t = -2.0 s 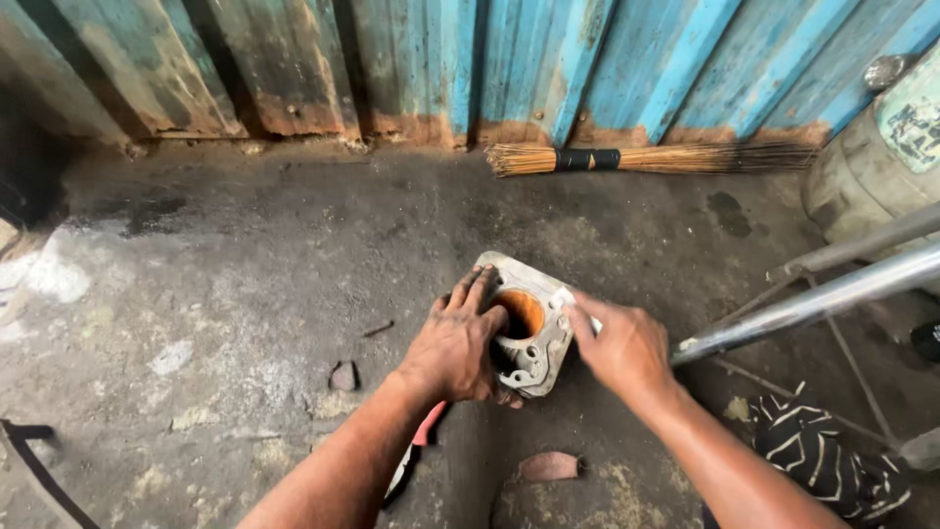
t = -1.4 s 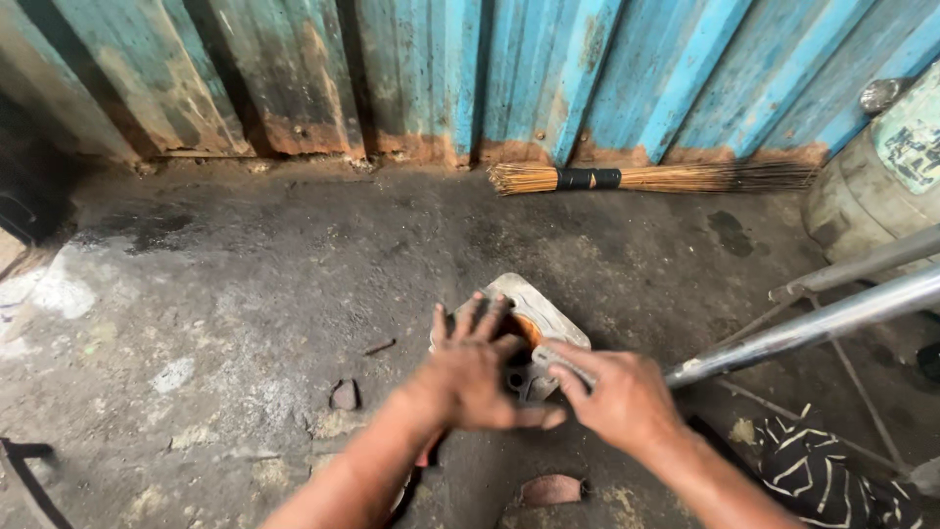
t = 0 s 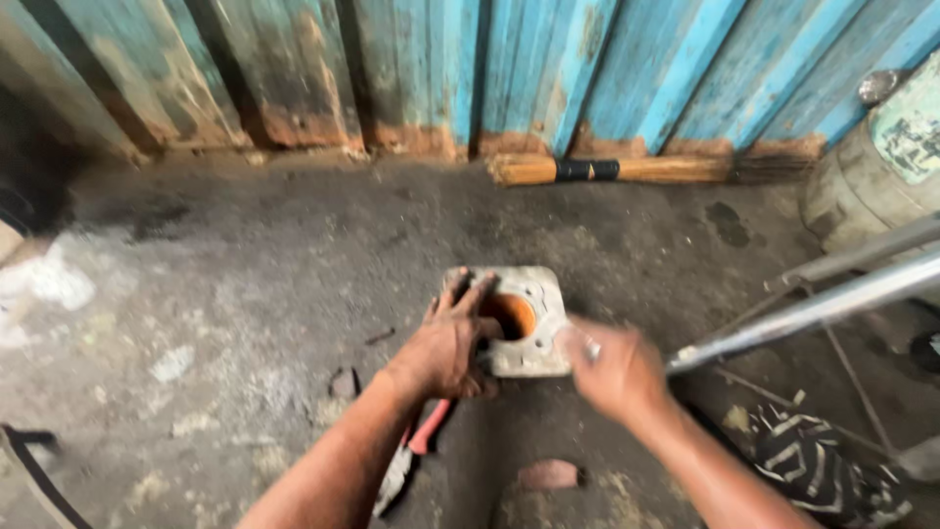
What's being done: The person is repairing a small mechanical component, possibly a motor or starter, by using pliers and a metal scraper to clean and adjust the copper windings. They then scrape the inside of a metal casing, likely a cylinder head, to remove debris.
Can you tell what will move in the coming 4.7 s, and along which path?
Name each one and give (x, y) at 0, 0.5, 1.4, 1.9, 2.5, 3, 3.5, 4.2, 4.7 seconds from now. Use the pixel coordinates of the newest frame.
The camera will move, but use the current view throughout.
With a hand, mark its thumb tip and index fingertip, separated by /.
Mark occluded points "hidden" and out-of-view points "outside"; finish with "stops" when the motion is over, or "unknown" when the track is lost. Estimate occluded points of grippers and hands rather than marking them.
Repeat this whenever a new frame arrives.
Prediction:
flat metal scraper blade: (579, 344) (579, 347) (563, 338) (533, 392) (572, 362) (585, 338) (592, 350) (592, 364) (557, 379)
left hand: (482, 395)/(501, 337) (499, 395)/(503, 343) (516, 401)/(518, 334) (533, 410)/(515, 327) (508, 424)/(511, 351) (509, 414)/(510, 343) (510, 417)/(515, 344) (509, 422)/(513, 344) (502, 418)/(513, 346)
right hand: (563, 339)/(566, 316) (568, 344)/(562, 312) (560, 350)/(555, 326) (544, 392)/(549, 384) (558, 370)/(566, 357) (570, 355)/(584, 346) (572, 363)/(582, 355) (572, 366)/(574, 359) (556, 383)/(557, 365)

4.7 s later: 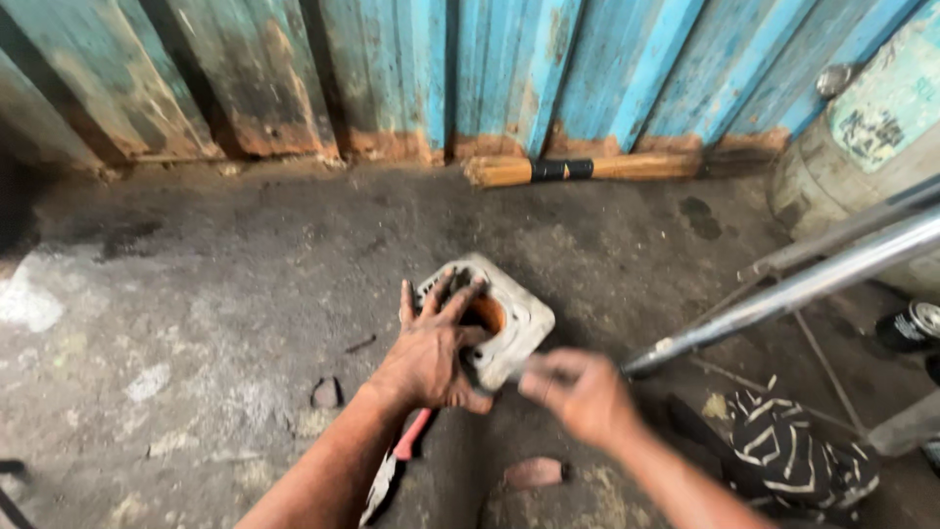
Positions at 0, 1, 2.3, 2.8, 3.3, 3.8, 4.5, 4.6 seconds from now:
flat metal scraper blade: (535, 373) (531, 367) (549, 342) (547, 333) (585, 307) (558, 330) (547, 326) (545, 328)
right hand: (533, 377)/(535, 359) (526, 372)/(529, 350) (536, 353)/(545, 347) (541, 355)/(547, 344) (599, 312)/(592, 307) (546, 352)/(552, 325) (555, 342)/(555, 312) (548, 355)/(542, 325)

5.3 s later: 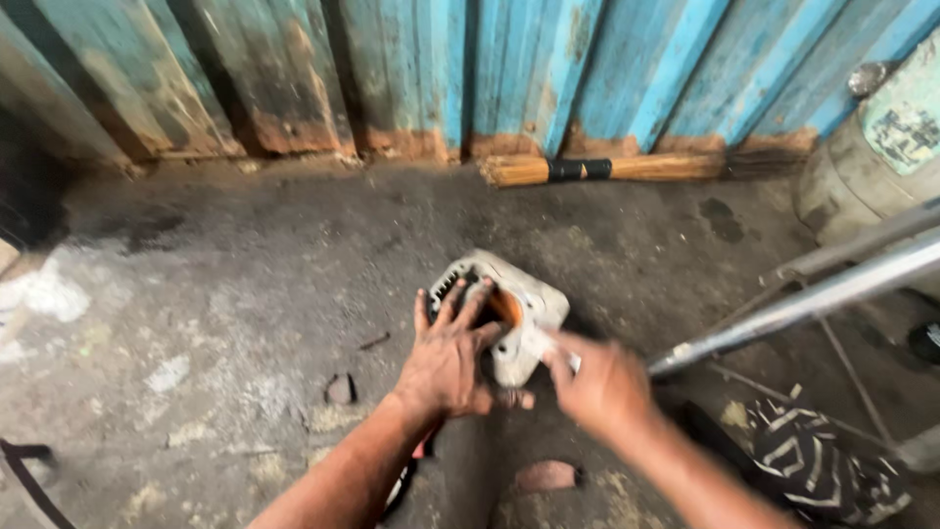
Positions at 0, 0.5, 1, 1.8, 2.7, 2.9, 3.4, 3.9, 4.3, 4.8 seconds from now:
flat metal scraper blade: (549, 348) (576, 403) stops
black cloth with white pattern: (822, 461) (822, 461) (814, 489) (539, 300) (513, 341) (500, 340) (498, 350) (492, 342) (587, 373) (541, 380)
left hand: (528, 408)/(504, 327) (497, 398)/(485, 301) (489, 376)/(493, 309) (524, 404)/(480, 281) (506, 402)/(492, 271) (496, 406)/(492, 263) (498, 403)/(486, 263) (490, 405)/(488, 263) (467, 418)/(498, 271) (471, 359)/(488, 276)
right hand: (555, 353)/(552, 327) (627, 411)/(629, 375) (856, 506)/(863, 486) (543, 267)/(545, 264) (516, 301)/(510, 269) (512, 316)/(512, 274) (509, 314)/(517, 273) (515, 340)/(523, 291) (584, 306)/(595, 288) (593, 312)/(582, 310)

